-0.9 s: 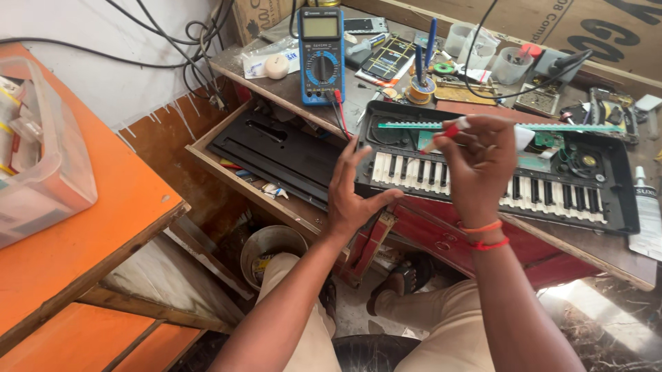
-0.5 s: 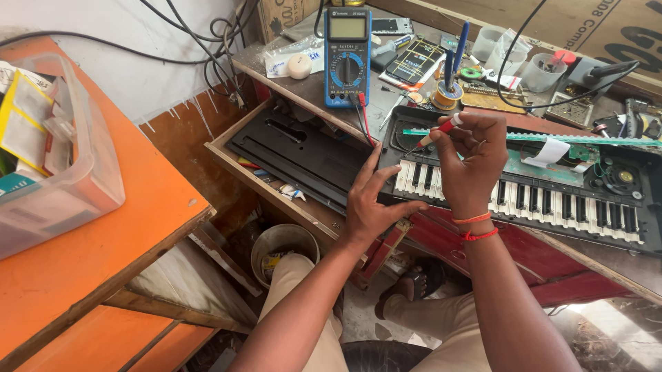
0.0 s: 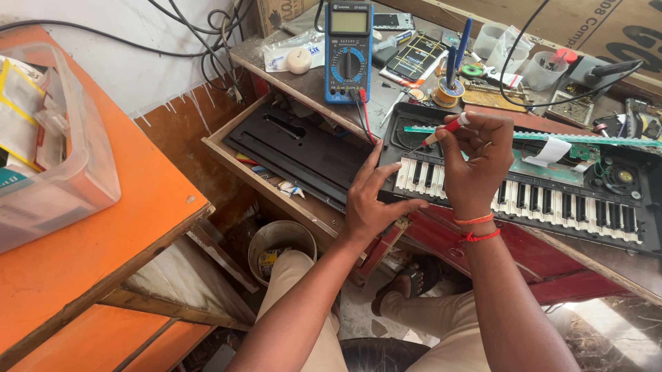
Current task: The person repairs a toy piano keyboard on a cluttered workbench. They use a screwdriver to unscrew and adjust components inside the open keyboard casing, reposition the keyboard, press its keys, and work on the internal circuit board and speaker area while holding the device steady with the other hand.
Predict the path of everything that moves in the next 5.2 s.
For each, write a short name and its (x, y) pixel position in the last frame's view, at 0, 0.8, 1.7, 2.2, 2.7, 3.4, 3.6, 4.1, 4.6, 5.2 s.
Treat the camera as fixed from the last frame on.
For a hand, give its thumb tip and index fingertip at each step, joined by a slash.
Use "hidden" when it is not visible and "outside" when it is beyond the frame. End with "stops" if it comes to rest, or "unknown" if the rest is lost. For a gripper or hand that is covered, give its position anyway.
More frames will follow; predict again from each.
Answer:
red-handled screwdriver: (435, 135) (418, 132) (424, 129) (419, 132) (422, 129) stops
right hand: (441, 130)/(468, 120) (421, 125)/(436, 117) (424, 119)/(441, 110) (415, 120)/(430, 115) (426, 116)/(438, 108) (422, 125)/(441, 117) (426, 118)/(440, 114) (430, 118)/(444, 113) stops

